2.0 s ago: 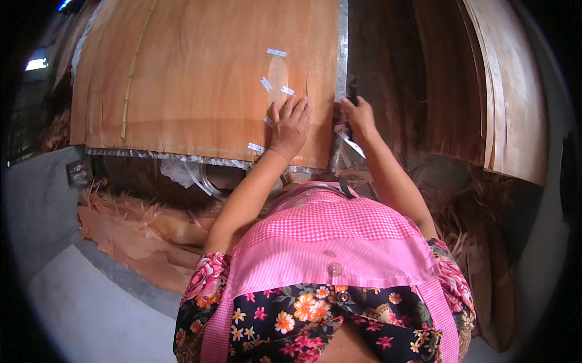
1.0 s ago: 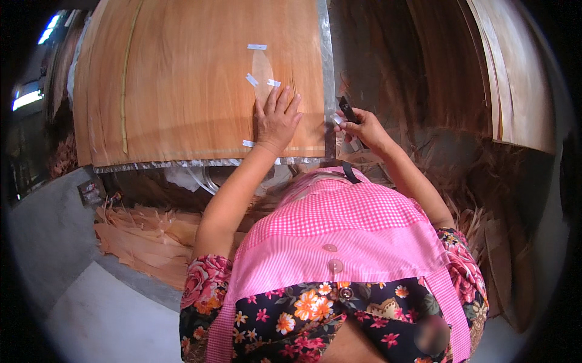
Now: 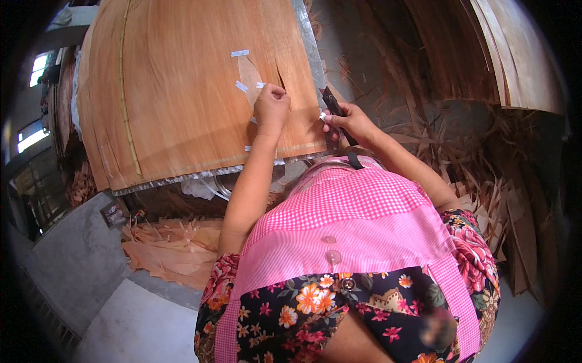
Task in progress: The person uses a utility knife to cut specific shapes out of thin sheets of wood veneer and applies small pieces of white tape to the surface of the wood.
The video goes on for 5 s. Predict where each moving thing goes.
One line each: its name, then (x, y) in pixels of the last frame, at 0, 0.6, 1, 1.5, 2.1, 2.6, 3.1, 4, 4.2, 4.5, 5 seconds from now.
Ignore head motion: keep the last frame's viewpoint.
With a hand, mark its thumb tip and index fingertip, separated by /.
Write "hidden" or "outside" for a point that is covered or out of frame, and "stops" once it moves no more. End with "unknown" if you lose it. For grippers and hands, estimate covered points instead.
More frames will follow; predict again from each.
black utility knife: (335, 109) (338, 109) (337, 110) (336, 115) (328, 119) (320, 120) (321, 120) (290, 62) (287, 61) (294, 58) (322, 72)
white tape strip: (324, 117) (325, 115) (327, 115) (326, 119) (319, 123) (311, 125) (312, 126) (282, 77) (281, 76) (290, 71) (340, 105)
left hand: (285, 95)/(282, 94) (285, 97)/(284, 96) (282, 95)/(286, 94) (280, 90)/(286, 84) (286, 89)/(287, 86) (284, 90)/(281, 87) (284, 89)/(280, 82) (283, 96)/(285, 90) (281, 95)/(284, 88) (290, 91)/(290, 85) (301, 93)/(295, 78)
right hand: (326, 117)/(326, 117) (329, 120)/(330, 118) (331, 121)/(331, 120) (327, 123)/(327, 124) (321, 128)/(320, 127) (314, 130)/(314, 130) (315, 130)/(315, 131) (285, 77)/(294, 82) (285, 77)/(296, 82) (291, 73)/(304, 76) (319, 85)/(324, 90)

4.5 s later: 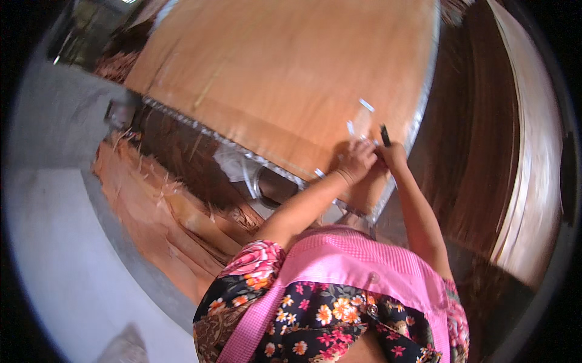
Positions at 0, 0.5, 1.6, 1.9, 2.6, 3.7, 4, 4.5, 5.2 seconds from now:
black utility knife: (386, 138) (395, 162) (263, 188) (250, 186) (252, 138) (192, 152) (180, 155) (181, 157) (148, 215)
white tape strip: (376, 144) (389, 192) (181, 185) (159, 182) hidden hidden hidden hidden hidden
left hand: (371, 159)/(372, 154) (374, 165)/(378, 153) (172, 178)/(176, 171) (157, 182)/(161, 180) (195, 124)/(198, 127) (218, 252)/(220, 251) (179, 247)/(176, 251) (172, 259)/(174, 258) (183, 247)/(185, 246)
right hand: (376, 146)/(382, 155) (387, 168)/(387, 175) (255, 178)/(256, 174) (239, 180)/(244, 172) (245, 137)/(247, 139) (177, 118)/(187, 117) (176, 162)/(186, 156) (181, 165)/(187, 160) (147, 222)/(151, 221)

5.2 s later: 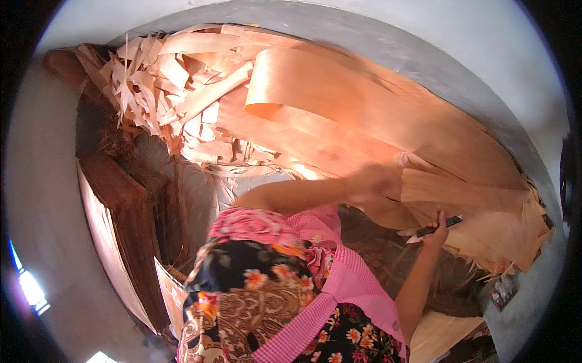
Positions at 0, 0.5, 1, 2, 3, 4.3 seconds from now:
black utility knife: (440, 225) (417, 242) (392, 280) (327, 349) outside (267, 332)
pinkish veneer patch piece: (446, 191) (439, 179) (419, 239) (353, 345) outside (275, 342)
curled veneer scrap: (215, 93) (213, 87) (443, 310) hidden hidden hidden
left hand: (352, 180)/(353, 179) (244, 81)/(239, 73) (441, 288)/(464, 279) (367, 320)/(379, 320) outside (268, 358)/(264, 362)
right hand: (445, 214)/(444, 209) (415, 232)/(414, 229) (446, 248)/(445, 237) (336, 361)/(337, 355) outside (275, 336)/(274, 332)

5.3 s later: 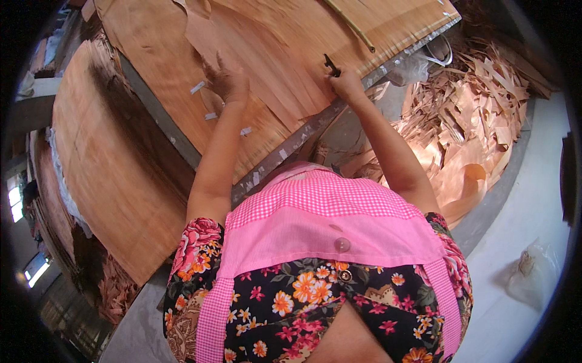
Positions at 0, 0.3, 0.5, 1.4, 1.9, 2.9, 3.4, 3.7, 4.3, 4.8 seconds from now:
black utility knife: (334, 68) (349, 61) (290, 75) (224, 47) (283, 104) (245, 27) (298, 67) (333, 117) (313, 65) (212, 38)
pinkish veneer patch piece: (259, 64) (253, 58) (243, 51) (278, 74) (278, 74) (278, 74) (278, 74) (278, 74) (273, 67) (268, 81)
left hand: (240, 66)/(226, 52) (290, 84)/(287, 60) (280, 72)/(278, 55) (232, 28)/(227, 17) (262, 39)/(248, 29) (265, 44)/(241, 34) (274, 47)/(255, 28) (275, 47)/(255, 28) (269, 45)/(251, 37) (273, 57)/(264, 50)
right hand: (328, 75)/(331, 77) (338, 67)/(341, 64) (288, 67)/(285, 67) (228, 46)/(226, 38) (303, 110)/(298, 103) (253, 33)/(244, 25) (307, 76)/(301, 56) (338, 138)/(339, 115) (306, 73)/(313, 68) (218, 42)/(226, 39)

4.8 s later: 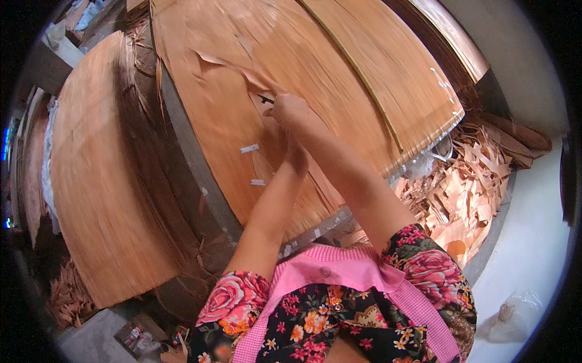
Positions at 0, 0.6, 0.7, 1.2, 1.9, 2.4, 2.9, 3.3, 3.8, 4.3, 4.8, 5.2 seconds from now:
black utility knife: (267, 100) (251, 104) (228, 135) (418, 162) (378, 192) (317, 86) (268, 91) (279, 99) (403, 146) (328, 125) (352, 140) (342, 111)
jagged veneer offcut: (244, 74) (234, 92) (205, 126) (210, 163) stops
white tape strip: hidden hidden hidden (444, 152) (383, 189) (337, 98) (314, 98) (348, 116) (401, 151) (363, 151) (344, 145) (337, 125)
left hand: (312, 136)/(304, 125) (305, 141)/(299, 129) (298, 148)/(293, 136) (278, 123)/(274, 111) (282, 125)/(275, 112) (290, 112)/(276, 101) (290, 111)/(278, 100) (287, 112)/(277, 98) (305, 134)/(295, 120) (318, 147)/(309, 136) (333, 155)/(329, 141) (315, 159)/(310, 148)
right hand: (273, 107)/(279, 106) (251, 115)/(252, 110) (225, 146)/(215, 133) (408, 162)/(403, 159) (375, 198)/(372, 195) (314, 95)/(317, 100) (274, 101)/(285, 97) (294, 102)/(297, 102) (392, 153)/(391, 150) (328, 139)/(332, 142) (343, 149)/(346, 152) (337, 124)/(339, 125)

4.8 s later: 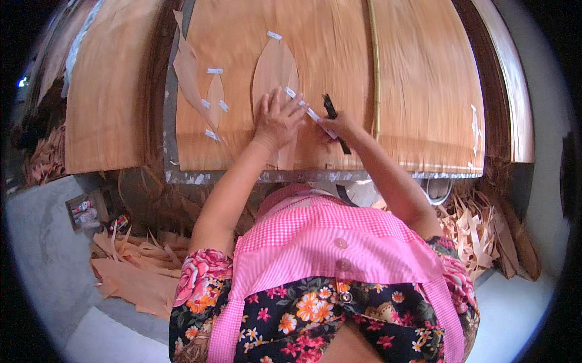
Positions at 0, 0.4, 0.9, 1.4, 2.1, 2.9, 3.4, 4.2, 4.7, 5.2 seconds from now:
black utility knife: (334, 120) (336, 82) (264, 81) (304, 136) (338, 145) (265, 133) (341, 162) (451, 173) hidden hidden
split orange veneer cutout: hidden hidden hidden (265, 165) (261, 193) hidden hidden hidden hidden hidden
white tape strip: (313, 114) (311, 88) (301, 114) (292, 143) (322, 144) (257, 150) (258, 156) stops
long white tape strip: hidden hidden hidden hidden hidden hidden (418, 189) (418, 189) (420, 185) (448, 210)
left hand: (300, 121)/(304, 104) (279, 114)/(279, 101) (258, 113)/(257, 93) (269, 172)/(259, 162) (250, 230)/(252, 222) (271, 174)/(269, 157) (219, 164)/(222, 159) (381, 194)/(387, 189) (410, 187)/(416, 180) (415, 197)/(411, 194)
right hand: (318, 122)/(320, 128) (321, 91)/(325, 94) (272, 89)/(279, 90) (290, 148)/(297, 147) (325, 144)/(321, 133) (265, 145)/(275, 133) (342, 171)/(341, 158) (448, 171)/(446, 171) (424, 195)/(424, 191) (478, 225)/(480, 220)

